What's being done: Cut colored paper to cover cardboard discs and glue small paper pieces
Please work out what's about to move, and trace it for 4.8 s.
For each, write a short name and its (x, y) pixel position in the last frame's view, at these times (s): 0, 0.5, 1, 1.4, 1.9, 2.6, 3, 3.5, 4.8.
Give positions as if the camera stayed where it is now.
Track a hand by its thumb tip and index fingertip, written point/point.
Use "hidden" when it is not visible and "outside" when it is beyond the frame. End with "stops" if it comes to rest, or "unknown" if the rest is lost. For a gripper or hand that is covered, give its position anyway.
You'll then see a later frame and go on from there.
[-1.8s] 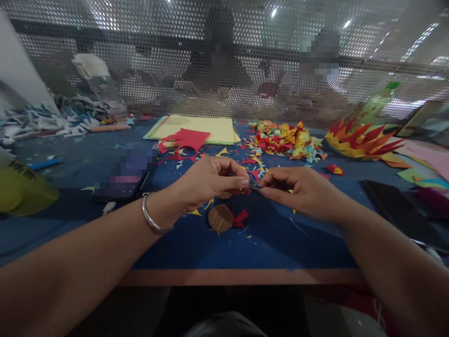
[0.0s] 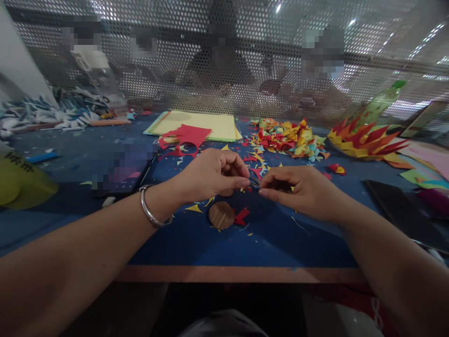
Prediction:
small yellow paper strip: (251, 184) (251, 189) (248, 191) (243, 193) (242, 190) (238, 173) (231, 169) (223, 158) (249, 173)
left hand: (253, 185)/(247, 179) (252, 193)/(250, 187) (254, 192)/(249, 184) (255, 194)/(246, 185) (253, 186)/(243, 177) (249, 186)/(243, 174) (244, 186)/(242, 169) (237, 172)/(232, 159) (252, 180)/(243, 171)
right hand: (260, 192)/(262, 195) (253, 202)/(257, 202) (254, 190)/(244, 167) (264, 162)/(258, 163) (264, 164)/(269, 172) (258, 189)/(260, 202) (257, 189)/(259, 200) (261, 185)/(263, 195) (260, 182)/(257, 183)

